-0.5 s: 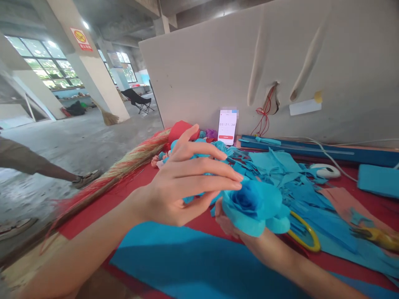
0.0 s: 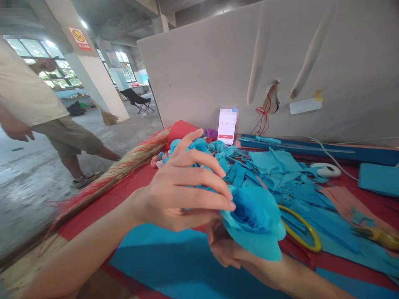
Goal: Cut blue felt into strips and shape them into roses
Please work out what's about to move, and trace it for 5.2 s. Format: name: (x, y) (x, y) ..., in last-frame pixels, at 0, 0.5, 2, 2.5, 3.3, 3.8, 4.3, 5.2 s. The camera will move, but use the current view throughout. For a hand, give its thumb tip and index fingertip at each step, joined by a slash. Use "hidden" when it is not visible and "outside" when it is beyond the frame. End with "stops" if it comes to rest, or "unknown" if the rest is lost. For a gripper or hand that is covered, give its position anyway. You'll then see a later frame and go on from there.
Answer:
blue felt rose: (251, 218) (248, 216) (225, 213) (224, 226) (180, 116) (191, 134) (192, 136) (191, 145)
left hand: (225, 207)/(230, 223) (229, 213)/(231, 232) (230, 253)/(232, 170) (228, 241)/(225, 183) (187, 127)/(185, 109) (190, 143)/(195, 131) (192, 140)/(195, 138) (184, 140)/(194, 138)

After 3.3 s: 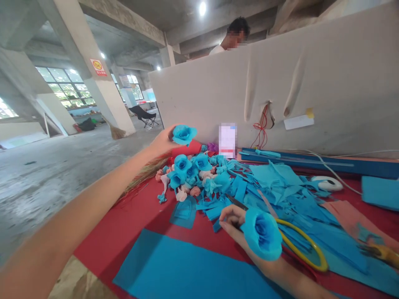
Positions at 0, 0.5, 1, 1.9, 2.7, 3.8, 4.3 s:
blue felt rose: (183, 135) (194, 149) (194, 151) (194, 159) stops
blue felt rose: (263, 233) (264, 234) (264, 235) (263, 236) (264, 237) (208, 222) (172, 137)
left hand: (189, 145)/(188, 128) (193, 158)/(197, 146) (194, 155)/(197, 153) (187, 154)/(196, 153) (195, 157)/(201, 149) (205, 231)/(210, 188) (176, 144)/(173, 130)

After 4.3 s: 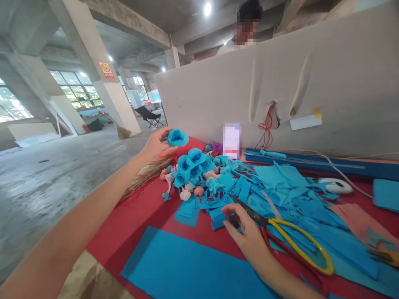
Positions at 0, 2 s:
blue felt rose: (177, 138) (182, 153)
left hand: (181, 144)/(178, 131) (186, 158)/(186, 157)

